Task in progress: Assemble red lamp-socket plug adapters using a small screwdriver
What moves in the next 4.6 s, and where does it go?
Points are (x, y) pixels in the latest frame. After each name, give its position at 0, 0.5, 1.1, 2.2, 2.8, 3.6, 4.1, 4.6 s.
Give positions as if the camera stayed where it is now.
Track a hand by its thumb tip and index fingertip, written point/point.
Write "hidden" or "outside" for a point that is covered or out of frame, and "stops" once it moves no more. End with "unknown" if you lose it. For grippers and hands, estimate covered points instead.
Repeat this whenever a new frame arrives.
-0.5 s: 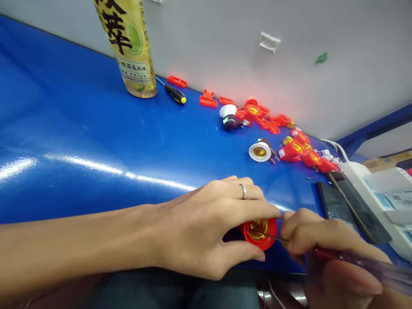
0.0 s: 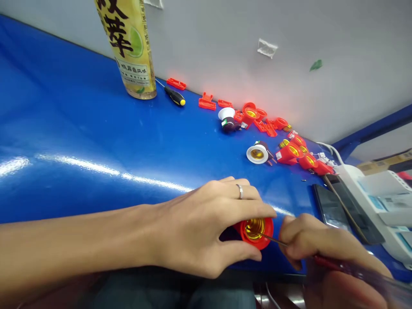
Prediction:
red-handled screwdriver: (325, 262) (316, 245) (306, 226) (314, 243) (325, 244) (328, 260) (330, 274) (325, 262)
left hand: (263, 251)/(278, 224) (265, 245)/(274, 228) (255, 240)/(266, 243) (263, 242)/(265, 228) (269, 256)/(267, 220) (267, 259)/(270, 211) (269, 254)/(261, 225) (266, 245)/(262, 229)

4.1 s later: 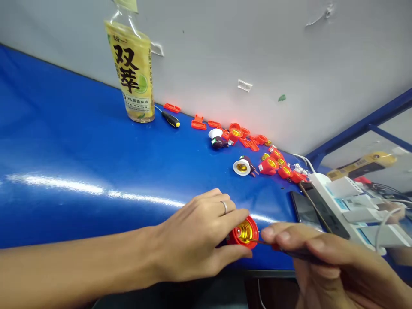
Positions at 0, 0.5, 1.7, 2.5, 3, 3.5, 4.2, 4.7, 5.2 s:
red-handled screwdriver: (283, 249) (280, 241) (276, 256) (302, 295) hidden hidden (271, 228) (267, 226) (266, 224)
red lamp-socket adapter: (244, 233) (244, 231) (224, 175) (221, 174) stops
red lamp-socket adapter: (268, 166) (268, 166) (268, 166) (284, 165) (249, 233) stops
left hand: (252, 250)/(246, 228) (250, 242)/(246, 230) (249, 175)/(247, 164) (283, 176)/(288, 157) (247, 234)/(257, 220) (246, 235)/(250, 220) (246, 235)/(248, 222) (246, 234)/(246, 223) (245, 232)/(244, 224)
right hand: (306, 249)/(304, 244) (312, 242)/(281, 229) (268, 210)/(257, 208) (285, 210)/(271, 216) unknown

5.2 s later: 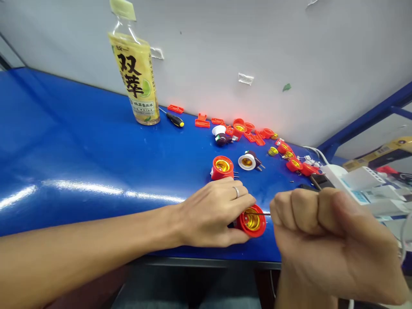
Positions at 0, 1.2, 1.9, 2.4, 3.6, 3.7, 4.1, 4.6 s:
red-handled screwdriver: (267, 214) (269, 216) (271, 215) (265, 214) (255, 211) (258, 213) (282, 199) (278, 206)
left hand: (250, 224)/(248, 216) (250, 224)/(250, 214) (250, 226)/(251, 214) (251, 226)/(249, 215) (254, 235)/(255, 221) (252, 238)/(255, 221) (252, 237)/(260, 211) (252, 241)/(260, 213)
right hand: (328, 190)/(335, 241) (334, 192)/(339, 246) (333, 188)/(343, 239) (320, 187)/(334, 239) (296, 170)/(317, 209) (308, 175)/(321, 214) (282, 172)/(298, 201) (283, 195)/(270, 186)

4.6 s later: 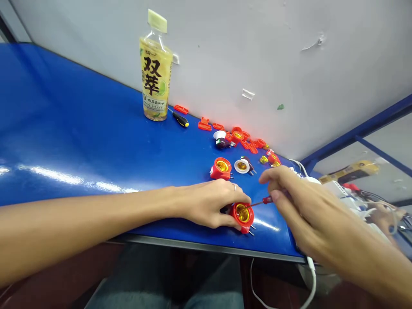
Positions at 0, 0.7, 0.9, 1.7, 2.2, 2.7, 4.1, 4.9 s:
red-handled screwdriver: (267, 200) (269, 202) (271, 205) (268, 201) (270, 204) (269, 202) (273, 221) (267, 220)
right hand: (272, 191)/(262, 184) (274, 186)/(268, 177) (275, 189)/(267, 179) (276, 195)/(270, 174) (275, 191)/(269, 169) (275, 197)/(269, 176) (274, 216)/(277, 217) (272, 222)/(269, 219)

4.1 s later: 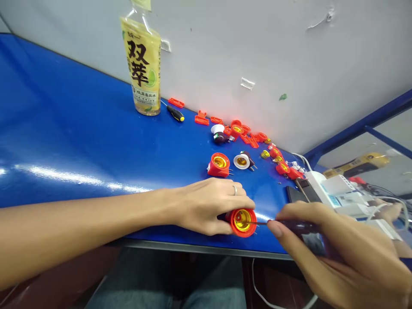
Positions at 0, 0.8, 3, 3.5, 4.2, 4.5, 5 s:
red-handled screwdriver: (276, 224) (269, 224) (276, 211) (268, 191) (272, 198) (274, 201) (272, 197)
red lamp-socket adapter: (243, 221) (243, 220) (243, 214) (242, 199) stops
left hand: (239, 228)/(255, 213) (242, 229)/(253, 214) (246, 230)/(250, 211) (242, 208)/(246, 195) (243, 204)/(249, 191) (244, 203)/(250, 188) (241, 201)/(247, 186)
right hand: (277, 219)/(280, 220) (274, 227)/(271, 222) (281, 199)/(264, 168) (279, 186)/(250, 151) unknown

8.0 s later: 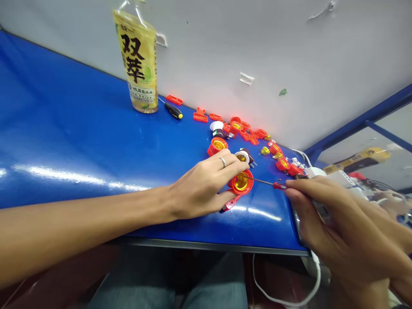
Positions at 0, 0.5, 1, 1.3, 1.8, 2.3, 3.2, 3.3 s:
red-handled screwdriver: (279, 186) (283, 185) (287, 202) (295, 204) (289, 204) stops
red lamp-socket adapter: (241, 182) (232, 175) (226, 175) (230, 184) (226, 188) (227, 179) hidden hidden
red plug base with prongs: (230, 203) (230, 203) (230, 203) (230, 203) (230, 203) (230, 203) (243, 202) (243, 202)
left hand: (236, 183)/(250, 172) (228, 181)/(236, 165) (226, 182)/(231, 164) (236, 196)/(238, 197) (220, 191)/(236, 189) (217, 177)/(232, 170) (241, 199)/(236, 204) (242, 195)/(236, 200)
right hand: (286, 189)/(284, 187) (295, 186)/(295, 185) (304, 198)/(306, 199) (313, 200)/(311, 205) (304, 198)/(303, 201) stops

